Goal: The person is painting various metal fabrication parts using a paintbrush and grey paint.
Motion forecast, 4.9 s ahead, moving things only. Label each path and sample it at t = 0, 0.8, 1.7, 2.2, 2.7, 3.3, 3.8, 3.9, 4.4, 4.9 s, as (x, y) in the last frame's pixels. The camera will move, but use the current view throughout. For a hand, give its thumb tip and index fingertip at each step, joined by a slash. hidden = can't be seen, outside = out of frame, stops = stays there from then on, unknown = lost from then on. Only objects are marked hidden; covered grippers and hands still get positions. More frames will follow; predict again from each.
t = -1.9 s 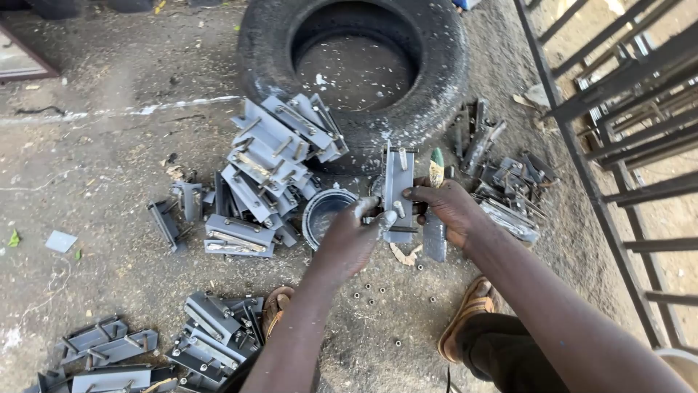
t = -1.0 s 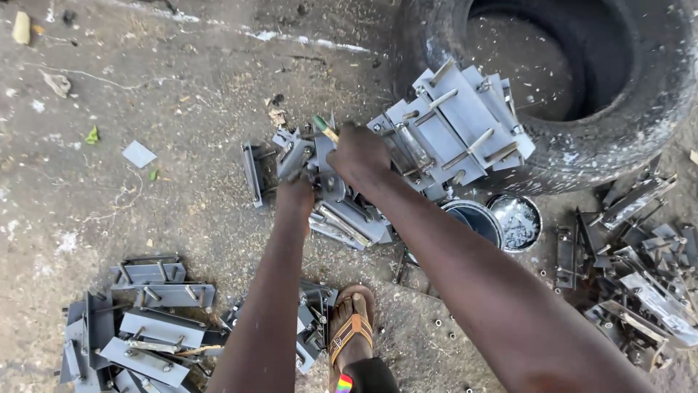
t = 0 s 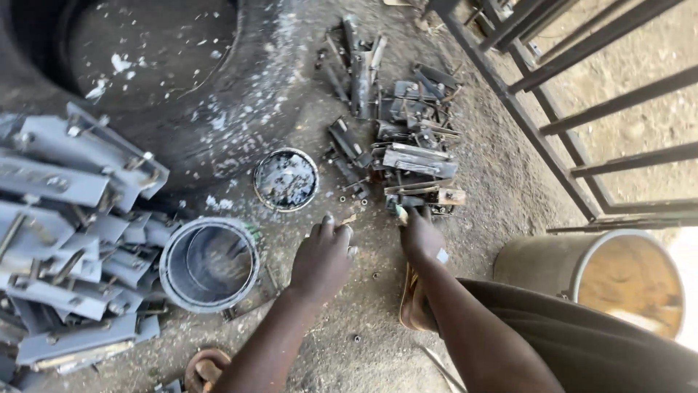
paintbrush with green-tipped wooden handle: (412, 226) (431, 185) (375, 200) (398, 183) (412, 173) (389, 225) (376, 240) (378, 239) (357, 219) (335, 272)
welded metal angle bracket with bolts: (420, 163) (366, 191) (273, 259) (274, 267) (286, 285) (278, 261) (287, 262) (280, 263) (245, 257) (194, 282)
left hand: (352, 253)/(342, 241) (298, 259)/(296, 231) (277, 228)/(264, 207) (271, 209)/(295, 214) (291, 220)/(316, 242) (277, 223)/(285, 197) (270, 234)/(273, 213) (257, 232)/(263, 212) (203, 214)/(216, 210) (133, 219)/(169, 219)
right hand: (398, 230)/(401, 212) (389, 167)/(380, 145) (357, 222)/(329, 177) (382, 220)/(344, 149) (377, 204)/(339, 163) (339, 176)/(348, 201) (319, 174)/(306, 192) (320, 195)/(307, 198) (319, 256)/(301, 223) (336, 297)/(283, 262)

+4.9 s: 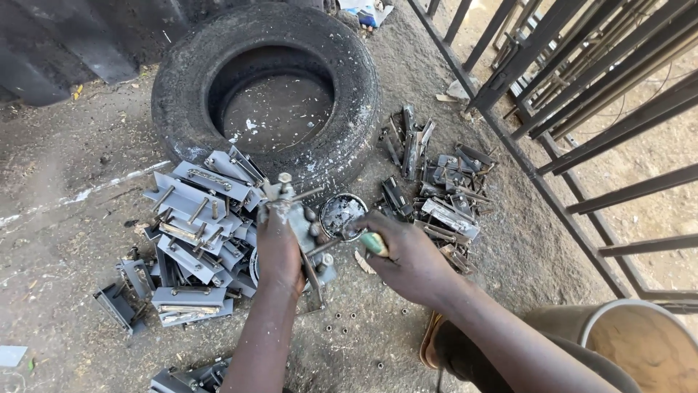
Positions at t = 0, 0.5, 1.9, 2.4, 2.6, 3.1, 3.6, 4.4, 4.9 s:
paintbrush with green-tipped wooden handle: (376, 246) (380, 242) (391, 264) (383, 269) (378, 215) (384, 212) (394, 234) (386, 241) (388, 240)
welded metal angle bracket with bolts: (299, 240) (307, 238) (321, 254) (295, 265) (319, 234) (343, 234) (338, 226) (336, 231) (335, 232)
left hand: (281, 199)/(295, 204) (289, 184)/(309, 194) (306, 217)/(309, 233) (307, 230)/(299, 247) (335, 262)/(301, 240) (363, 265)/(322, 235) (361, 254)/(330, 231) (361, 256)/(340, 239) (361, 255)/(323, 231)
right hand: (375, 260)/(349, 235) (366, 256)/(355, 246) (372, 246)/(369, 252) (368, 255)/(372, 254) (356, 194)/(354, 201) (370, 229)/(360, 220) (357, 226)/(356, 213) (352, 229)/(357, 225) (354, 224)/(359, 211)

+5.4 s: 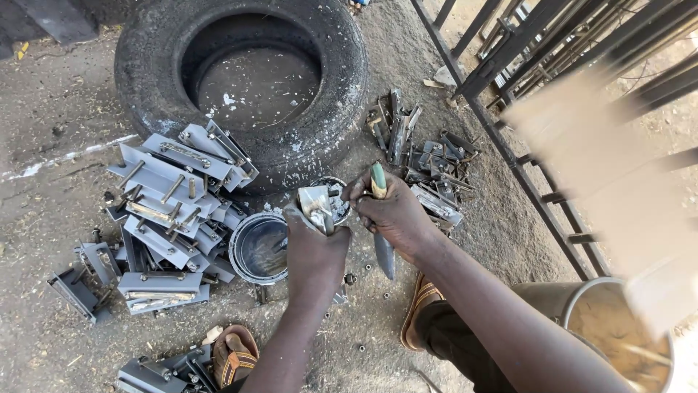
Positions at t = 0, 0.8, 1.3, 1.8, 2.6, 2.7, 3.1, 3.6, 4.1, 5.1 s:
paintbrush with green-tipped wooden handle: (382, 218) (365, 269) (322, 249) (270, 225) (290, 223) (298, 219) (298, 226) (280, 221) (351, 152) (391, 141)
welded metal angle bracket with bolts: (317, 210) (246, 230) (171, 224) (144, 231) (204, 230) (219, 232) (299, 285) (291, 318) (286, 271) (302, 243)
left hand: (341, 234)/(312, 215) (246, 198)/(239, 209) (116, 216)/(147, 202) (95, 207)/(89, 212) (201, 205)/(160, 220) (228, 209)/(185, 210) (294, 259)/(293, 258) (263, 317)/(268, 294) (257, 234)/(257, 234) (293, 214)/(309, 223)
right hand: (350, 199)/(353, 194) (358, 247)/(361, 261) (264, 235)/(261, 231) (258, 227)/(277, 233) (288, 227)/(291, 230) (298, 223)/(300, 221) (298, 222)/(305, 230) (280, 230)/(291, 217) (368, 137)/(355, 138) (404, 136)/(390, 132)

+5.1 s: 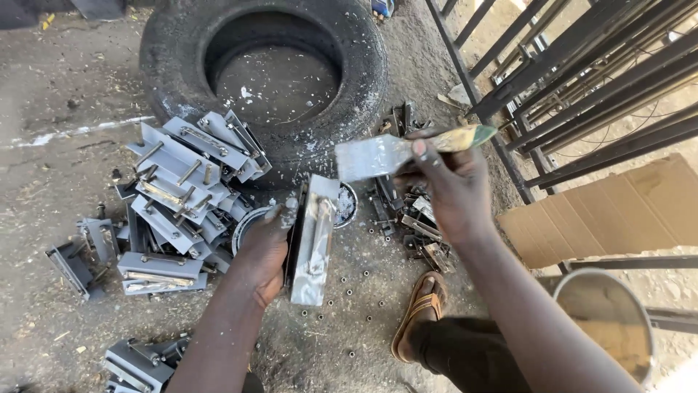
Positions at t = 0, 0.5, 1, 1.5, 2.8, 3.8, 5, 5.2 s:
paintbrush with green-tipped wooden handle: (412, 151) (383, 158) (374, 196) (377, 205) (374, 237) (383, 209) (372, 216) (364, 223)
welded metal angle bracket with bolts: (312, 240) (302, 225) (288, 215) (287, 214) (293, 211) (309, 215) (266, 201) (264, 198)
left hand: (307, 210)/(320, 222) (295, 188)/(296, 192) (271, 206)/(276, 199) (271, 187)/(287, 195) (266, 180)/(279, 192) (287, 177)/(301, 178) (235, 186)/(249, 178) (242, 184)/(256, 177)
right hand: (425, 147)/(412, 142) (385, 152)/(378, 151) (377, 191)/(369, 185) (382, 196)/(373, 192) (361, 237)/(354, 238) (376, 210)/(369, 199) (380, 213)/(368, 212) (371, 220)/(358, 215)

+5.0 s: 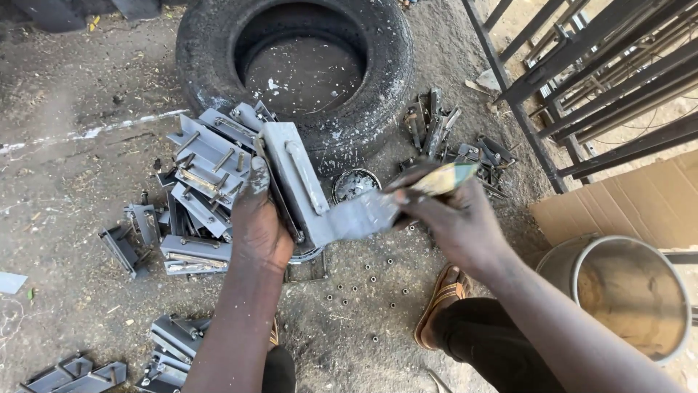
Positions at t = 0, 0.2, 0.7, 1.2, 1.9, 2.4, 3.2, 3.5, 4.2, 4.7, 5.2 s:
paintbrush with green-tipped wooden handle: (399, 199) (391, 205) (397, 209) (427, 173) (449, 143) (455, 178) (479, 137) (445, 149) (411, 154) (419, 158) (402, 188)
welded metal angle bracket with bolts: (296, 186) (295, 183) (295, 180) (343, 213) (347, 228) (345, 235) (346, 225) (343, 208) (357, 211) (363, 219) (343, 212)
left hand: (267, 171)/(280, 164) (274, 169)/(287, 162) (273, 171)/(286, 162) (323, 172)/(346, 179) (342, 207)/(328, 182) (337, 189)/(348, 192) (337, 199)/(346, 192) (319, 194)/(326, 189) (334, 192)/(341, 191) (328, 195)/(331, 189) (321, 196)/(328, 192)
right hand: (407, 196)/(395, 195) (398, 203)/(385, 198) (404, 207)/(388, 201) (430, 170)/(419, 165) (451, 151)/(438, 132) (467, 180)/(450, 176) (467, 140)/(469, 134) (443, 148)/(432, 144) (412, 159)/(408, 151) (417, 156)/(409, 151) (405, 191)/(394, 184)

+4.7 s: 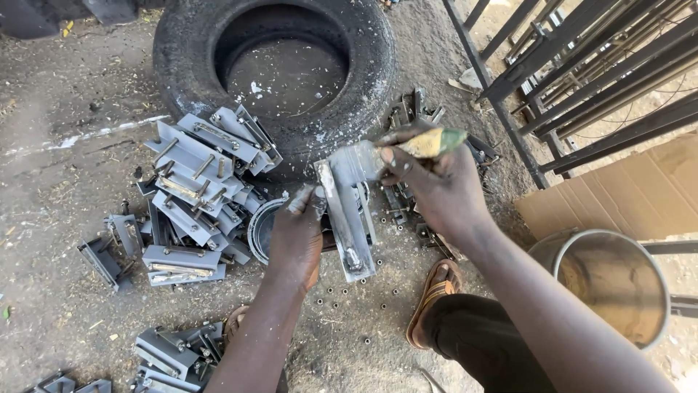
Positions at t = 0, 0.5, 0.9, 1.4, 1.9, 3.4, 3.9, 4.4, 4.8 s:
paintbrush with green-tipped wooden handle: (395, 155) (380, 186) (385, 227) (387, 229) (388, 219) (414, 180) (386, 223) (384, 212) (396, 173)
welded metal angle bracket with bolts: (346, 218) (324, 212) (308, 209) (325, 218) (317, 211) (354, 169) (337, 226) (340, 220) (274, 202)
left hand: (308, 195)/(313, 189) (301, 197)/(309, 192) (286, 204)/(295, 199) (303, 204)/(312, 197) (291, 199)/(296, 196) (319, 210)/(329, 210) (315, 216)/(321, 213) (314, 221)/(317, 212) (269, 203)/(265, 203)
right hand: (392, 153)/(385, 148) (383, 189)/(373, 182) (384, 221)/(372, 221) (381, 224)/(389, 211) (386, 217)/(376, 211) (401, 172)/(395, 157) (362, 210)/(362, 220) (384, 201)/(365, 193) (382, 154)/(381, 166)

